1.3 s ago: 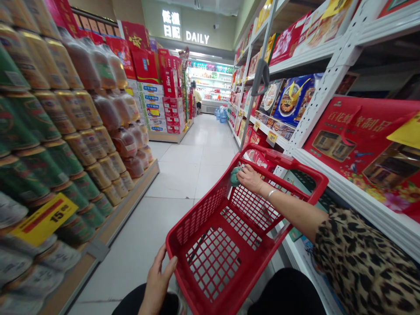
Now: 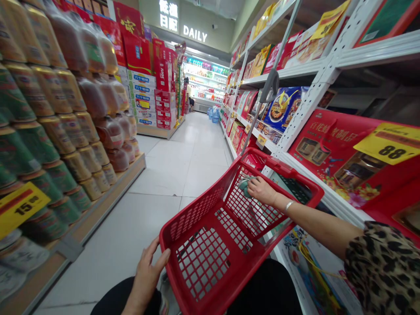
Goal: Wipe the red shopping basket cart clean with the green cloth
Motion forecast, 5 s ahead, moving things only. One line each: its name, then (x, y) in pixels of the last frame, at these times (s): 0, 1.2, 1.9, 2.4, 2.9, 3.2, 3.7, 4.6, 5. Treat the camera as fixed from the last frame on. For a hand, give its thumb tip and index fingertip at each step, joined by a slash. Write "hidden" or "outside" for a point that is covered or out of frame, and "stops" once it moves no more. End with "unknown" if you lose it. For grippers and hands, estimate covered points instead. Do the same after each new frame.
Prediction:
red shopping basket cart: (228, 227) (217, 232) (217, 232) (217, 233) (220, 230) (222, 229) (224, 231) (228, 232) (231, 233)
green cloth: (245, 186) (253, 193) (264, 177) (281, 194) (247, 178) (236, 176) (253, 203) (234, 190) (236, 192)
right hand: (243, 191)/(244, 194) (249, 196)/(252, 200) (268, 182)/(261, 181) (285, 198)/(278, 200) (244, 187)/(246, 190) (230, 184)/(230, 186) (253, 211)/(255, 215) (231, 197)/(230, 197) (234, 198)/(231, 200)

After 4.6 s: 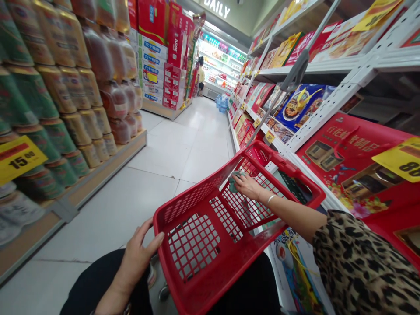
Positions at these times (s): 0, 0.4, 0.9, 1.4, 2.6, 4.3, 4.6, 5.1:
red shopping basket cart: (224, 220) (228, 222) (228, 221) (228, 221) (228, 219) (234, 213) (225, 216) (229, 217)
green cloth: (235, 182) (237, 184) (239, 190) (259, 209) (256, 222) (205, 217) (181, 252) (230, 213)
right hand: (231, 188)/(230, 189) (233, 190)/(230, 191) (238, 196)/(237, 197) (252, 205)/(252, 208) (248, 217)/(248, 220) (206, 221)/(208, 221) (183, 249)/(186, 251) (219, 219)/(215, 213)

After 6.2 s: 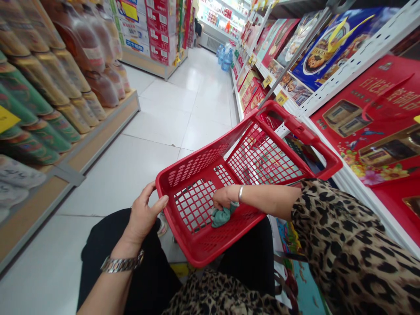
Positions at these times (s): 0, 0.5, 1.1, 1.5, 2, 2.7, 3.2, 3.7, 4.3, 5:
red shopping basket cart: (233, 183) (235, 182) (235, 186) (235, 187) (237, 187) (233, 192) (230, 190) (230, 188) (223, 185) (229, 179)
green cloth: (222, 215) (214, 204) (205, 189) (224, 161) (212, 171) hidden hidden (213, 172) (230, 138) (169, 180)
left hand: (161, 197)/(158, 185) (164, 200)/(160, 187) (162, 199)/(160, 188) (163, 200)/(161, 189) (165, 200)/(162, 189) (163, 202)/(159, 192) (162, 201)/(158, 190) (157, 197)/(153, 184) (149, 193)/(150, 183) (149, 188)/(150, 174)

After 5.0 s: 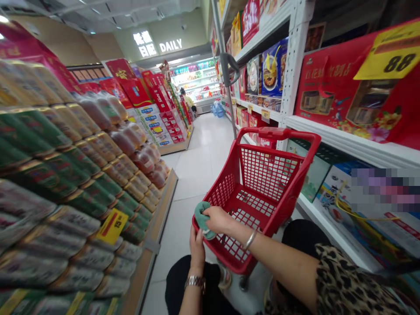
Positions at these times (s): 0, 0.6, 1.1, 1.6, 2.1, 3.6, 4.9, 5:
red shopping basket cart: (253, 198) (253, 197) (252, 194) (245, 195) (240, 191) (230, 183) (232, 177) (233, 177)
green cloth: (203, 218) (197, 232) (219, 267) (248, 232) (260, 186) (250, 211) stops
left hand: (195, 230)/(193, 220) (183, 248)/(190, 237) (185, 221)/(183, 215) (188, 214)/(187, 211) (187, 212)/(188, 210) (219, 214)/(220, 216) (227, 208)/(228, 211) (226, 208)/(228, 211)
right hand: (202, 228)/(196, 227) (200, 239)/(194, 242) (218, 285)/(219, 290) (250, 244)/(240, 239) (262, 192)/(251, 189) (254, 226)/(242, 218) (256, 214)/(252, 211) (254, 217)/(249, 213)

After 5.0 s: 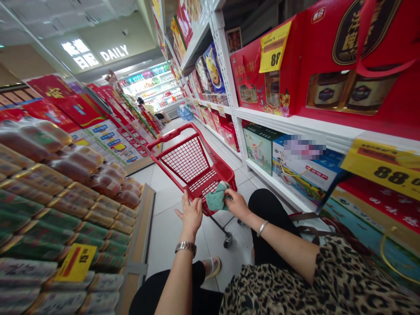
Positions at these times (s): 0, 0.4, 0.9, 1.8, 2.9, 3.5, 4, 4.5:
red shopping basket cart: (196, 172) (195, 172) (195, 172) (189, 175) (186, 176) stops
green cloth: (217, 197) (216, 204) (217, 198) (211, 210) (208, 202) (224, 193) (225, 193) (235, 184)
left hand: (194, 201)/(198, 204) (195, 203)/(198, 205) (196, 204)/(197, 205) (194, 207)/(196, 208) (189, 209)/(191, 209) (189, 210)/(189, 210) (190, 210)/(191, 210) (191, 209)/(192, 209)
right hand: (219, 201)/(215, 200) (219, 205)/(214, 205) (211, 207)/(211, 203) (208, 215)/(198, 204) (206, 209)/(197, 206) (220, 197)/(218, 190) (220, 192)/(225, 188) (228, 187)/(235, 186)

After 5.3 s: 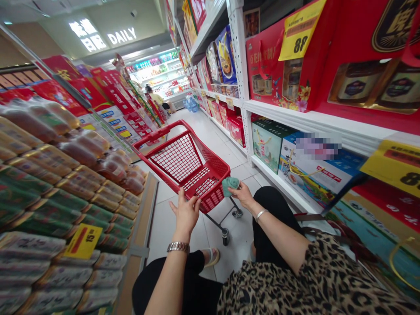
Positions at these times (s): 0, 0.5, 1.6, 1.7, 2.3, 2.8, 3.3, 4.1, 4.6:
green cloth: (230, 186) (228, 190) (233, 196) (233, 195) (233, 188) (237, 167) (224, 187) (233, 174) (246, 168)
left hand: (193, 202)/(194, 202) (193, 202)/(194, 202) (194, 204)/(195, 205) (194, 204)/(195, 205) (203, 199)/(202, 201) (204, 202)/(199, 195) (194, 195)/(194, 186) (197, 179)/(194, 179) (186, 182)/(180, 174)
right hand: (222, 191)/(227, 185) (221, 189)/(222, 188) (221, 201)/(226, 198) unknown

